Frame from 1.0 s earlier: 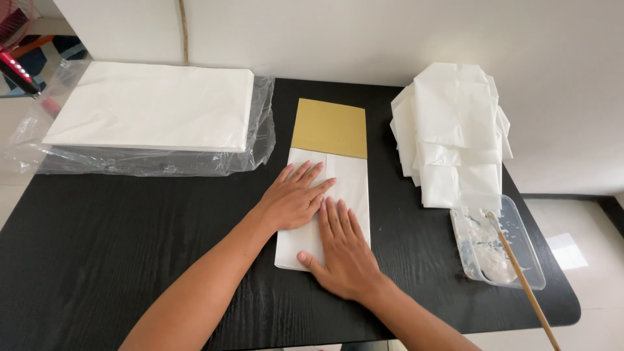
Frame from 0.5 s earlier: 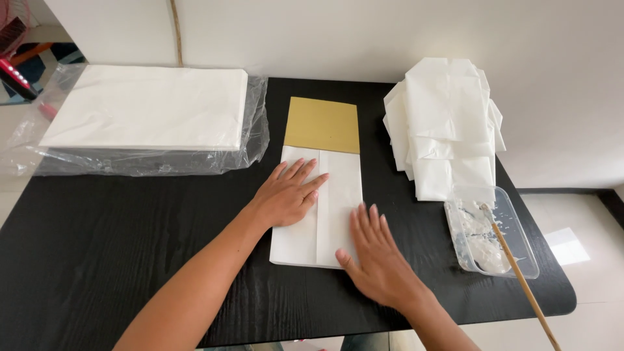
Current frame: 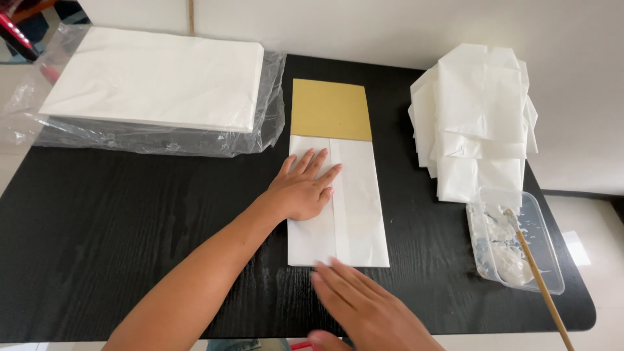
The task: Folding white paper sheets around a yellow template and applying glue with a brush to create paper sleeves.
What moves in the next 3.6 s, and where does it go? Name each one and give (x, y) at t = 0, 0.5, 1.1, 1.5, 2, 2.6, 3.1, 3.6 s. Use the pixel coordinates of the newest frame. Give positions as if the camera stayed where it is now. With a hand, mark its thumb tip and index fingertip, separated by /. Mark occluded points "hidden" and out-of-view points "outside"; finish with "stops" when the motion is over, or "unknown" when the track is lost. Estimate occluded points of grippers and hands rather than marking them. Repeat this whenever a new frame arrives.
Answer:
folded white paper sheet: (336, 202) (333, 200) (329, 217) (322, 242) (324, 250) (325, 249) (323, 266) (380, 240)
yellow cardboard template: (331, 113) (331, 113) (331, 125) (327, 145) (332, 153) stops
wooden glue brush: (541, 283) (541, 283) (541, 283) (541, 283) (541, 283) (541, 283) (541, 283) (561, 297)
left hand: (331, 187)/(339, 164) (332, 188)/(339, 164) (337, 224)/(336, 179) (328, 252)/(329, 202) (321, 233)/(321, 193) (313, 197)/(326, 169) (370, 238)/(369, 185) (372, 239)/(373, 197)
right hand: (313, 333)/(314, 274) (265, 332)/(279, 268) (353, 316)/(369, 270) (351, 350)/(362, 313) (336, 317)/(337, 297) (359, 317)/(376, 296) (424, 330)/(427, 333) (571, 313)/(575, 302)

